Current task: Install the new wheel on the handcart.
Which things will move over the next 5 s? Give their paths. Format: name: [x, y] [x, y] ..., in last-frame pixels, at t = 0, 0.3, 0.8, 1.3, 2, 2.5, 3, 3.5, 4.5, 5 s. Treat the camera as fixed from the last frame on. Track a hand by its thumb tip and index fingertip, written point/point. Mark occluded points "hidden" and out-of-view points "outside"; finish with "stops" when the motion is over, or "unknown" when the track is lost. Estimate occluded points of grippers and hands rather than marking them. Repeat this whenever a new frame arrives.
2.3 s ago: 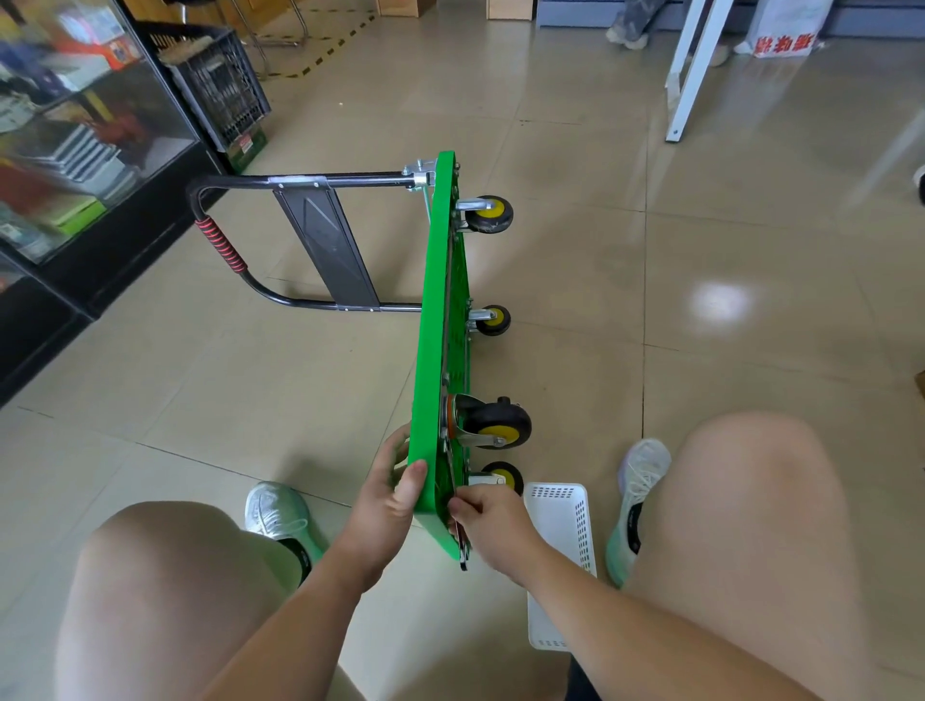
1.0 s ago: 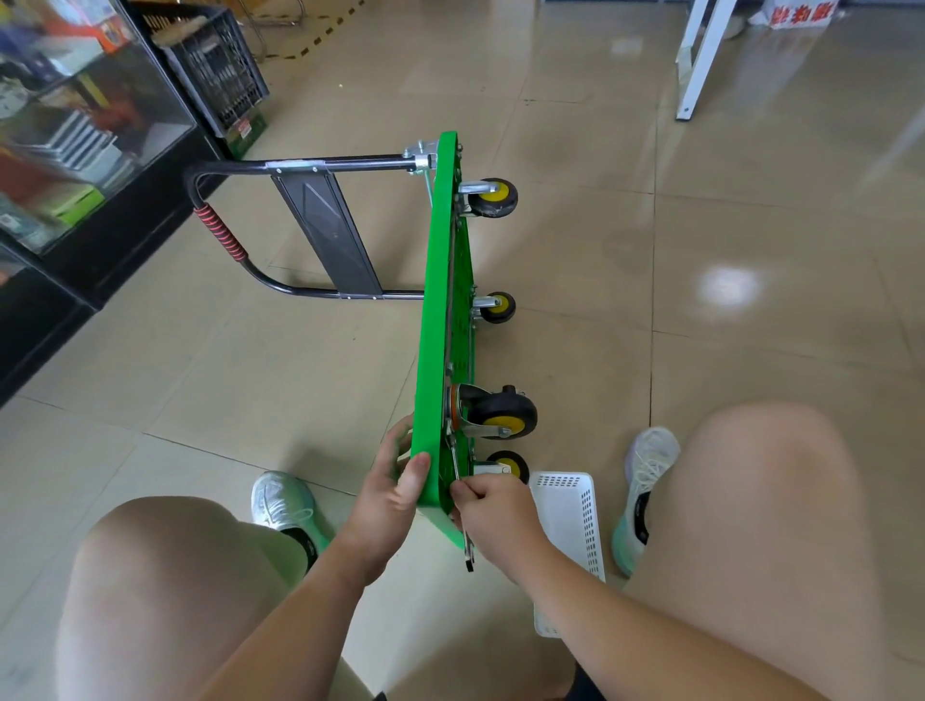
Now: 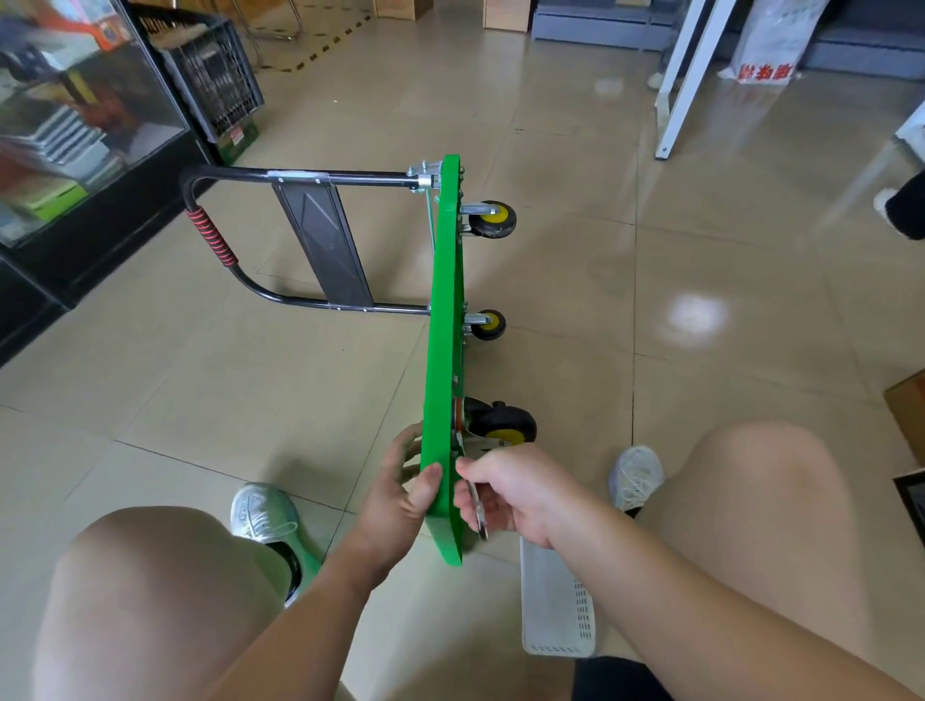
metal wrench: [473, 490] [476, 534] [460, 516] [467, 516] [464, 504] [489, 529] [470, 512] [468, 505] [483, 509] [475, 522]
right hand: [455, 468]/[451, 484] [469, 514]/[461, 534] [452, 495]/[445, 516] [458, 500]/[450, 513] [452, 483]/[450, 495] [486, 528]/[484, 548] [467, 511]/[456, 512] [467, 512]/[450, 511] [462, 486]/[464, 503] [475, 519]/[465, 532]

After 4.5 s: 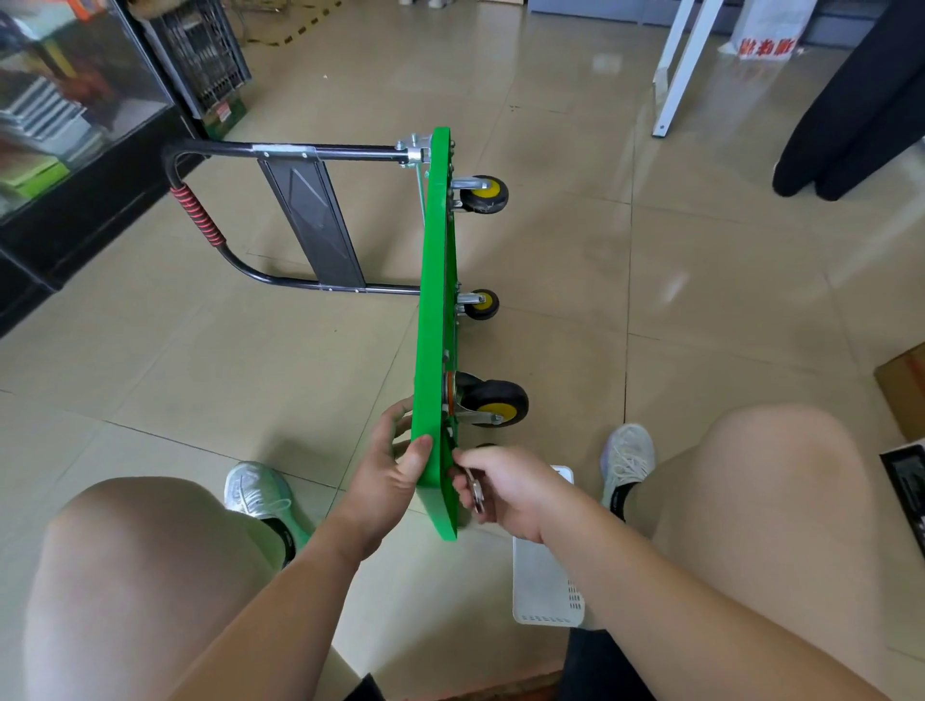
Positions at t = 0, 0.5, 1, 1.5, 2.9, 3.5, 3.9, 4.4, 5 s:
left hand: [433, 435]/[429, 397] [436, 432]/[430, 399] [435, 433]/[428, 399] [436, 433]/[431, 397] [432, 432]/[428, 399] [435, 434]/[426, 400] [437, 435]/[426, 390] [435, 430]/[419, 379] [429, 431]/[426, 378]
right hand: [450, 458]/[452, 474] [464, 491]/[454, 503] [456, 480]/[452, 499] [448, 458]/[442, 471] [455, 490]/[447, 495] [451, 468]/[446, 485] [465, 474]/[462, 487] [468, 489]/[456, 495] [451, 471]/[446, 485]

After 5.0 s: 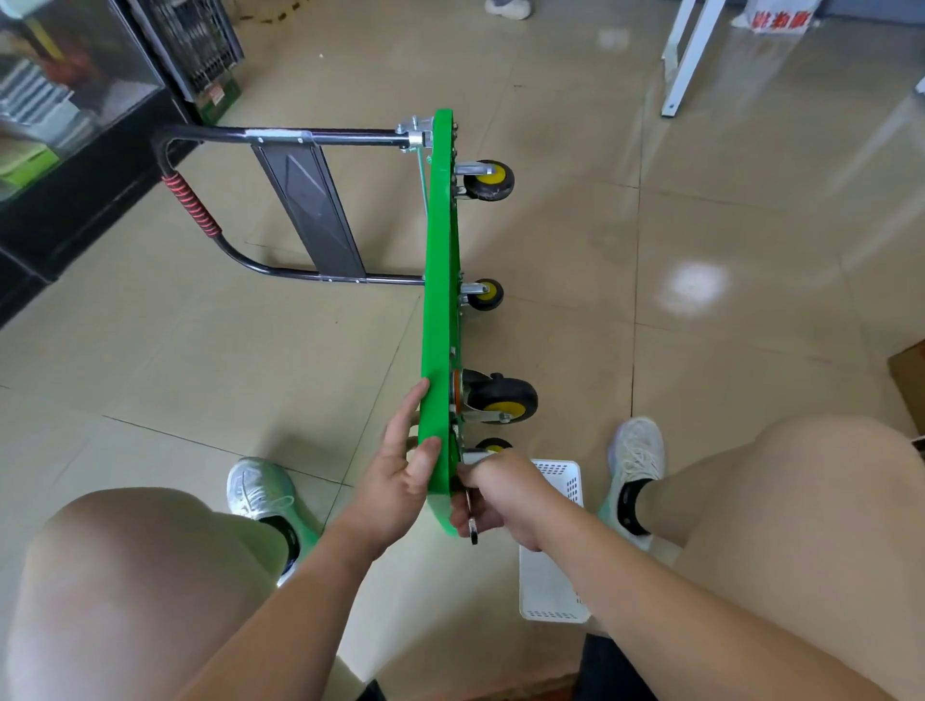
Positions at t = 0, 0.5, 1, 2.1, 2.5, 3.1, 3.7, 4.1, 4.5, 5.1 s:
right hand: [458, 474]/[453, 487] [479, 481]/[472, 501] [477, 487]/[468, 494] [475, 480]/[465, 500] [481, 494]/[472, 509] [469, 487]/[454, 494] [458, 487]/[454, 484] [455, 487]/[454, 490] [470, 509]/[465, 487] [466, 494]/[460, 471]

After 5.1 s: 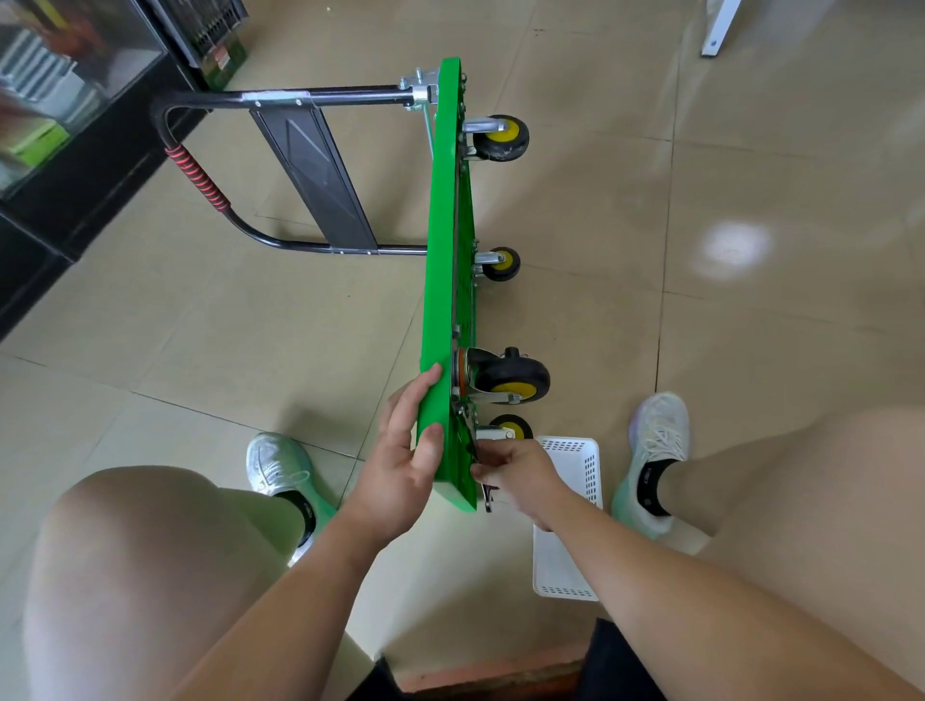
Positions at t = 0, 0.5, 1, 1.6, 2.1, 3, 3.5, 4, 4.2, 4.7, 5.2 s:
metal wrench: [478, 463] [471, 467] [472, 468] [476, 480] [475, 478] [479, 460] [475, 469] [481, 481] [483, 488] [482, 488] [486, 495]
right hand: [475, 477]/[469, 452] [467, 477]/[453, 459] [462, 474]/[446, 459] [462, 470]/[459, 467] [459, 471]/[457, 477] [477, 475]/[469, 455] [464, 464]/[452, 455] [471, 467]/[459, 473] [476, 470]/[462, 483] [475, 472]/[465, 481] [473, 477]/[470, 487]

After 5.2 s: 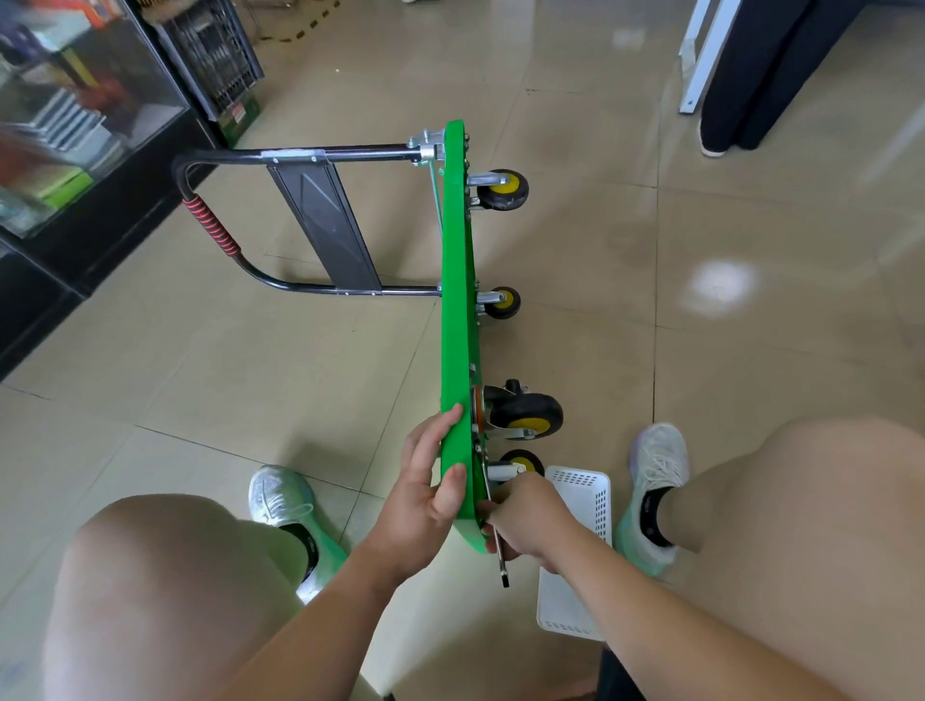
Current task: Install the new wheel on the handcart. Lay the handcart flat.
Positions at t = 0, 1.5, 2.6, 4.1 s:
metal wrench: [494, 522] [494, 500] [492, 513] [550, 537]
green handcart with black handle: [458, 314] [471, 317] [468, 319] [472, 288]
left hand: [460, 461]/[457, 411] [465, 462]/[461, 410] [465, 464]/[461, 412] [481, 428]/[463, 383]
right hand: [481, 504]/[479, 514] [485, 501]/[474, 473] [480, 506]/[464, 495] [558, 514]/[559, 528]

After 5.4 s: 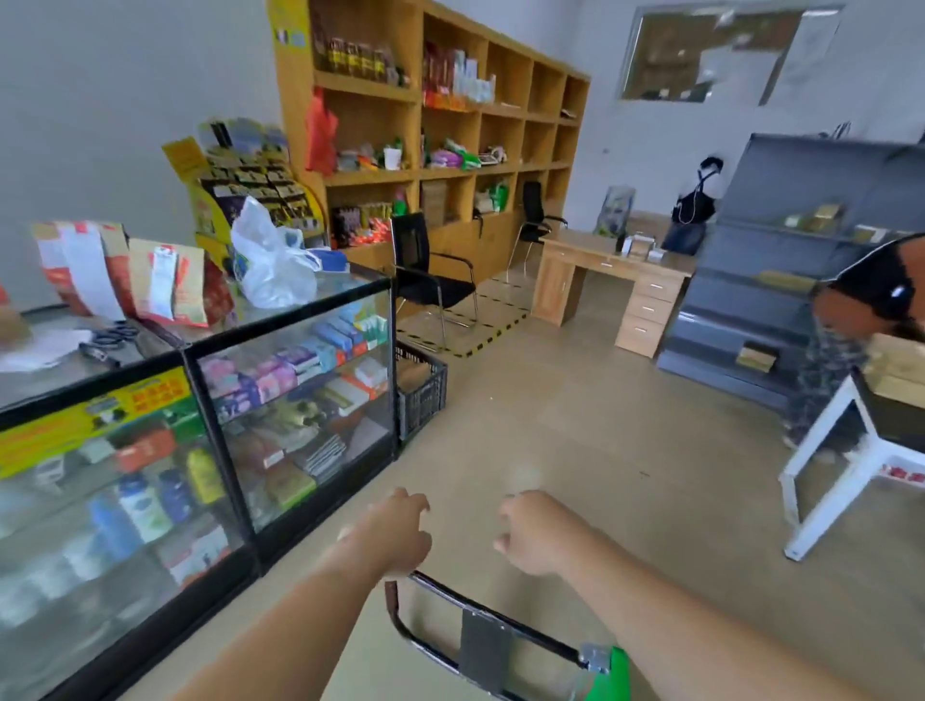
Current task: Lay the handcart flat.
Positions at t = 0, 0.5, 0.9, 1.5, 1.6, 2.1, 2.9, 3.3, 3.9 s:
left hand: [423, 530]/[427, 505] [325, 412]/[331, 396] [333, 332]/[347, 318] [376, 290]/[384, 287] [392, 286]/[407, 282] [493, 305]/[504, 303] [631, 318]/[644, 324] [593, 375]/[599, 388] [527, 472]/[520, 492]
right hand: [496, 538]/[506, 519] [372, 414]/[387, 407] [363, 338]/[369, 329] [401, 295]/[412, 289] [411, 296]/[425, 291] [514, 312]/[533, 310] [620, 333]/[640, 338] [556, 374]/[565, 388] [484, 461]/[479, 482]

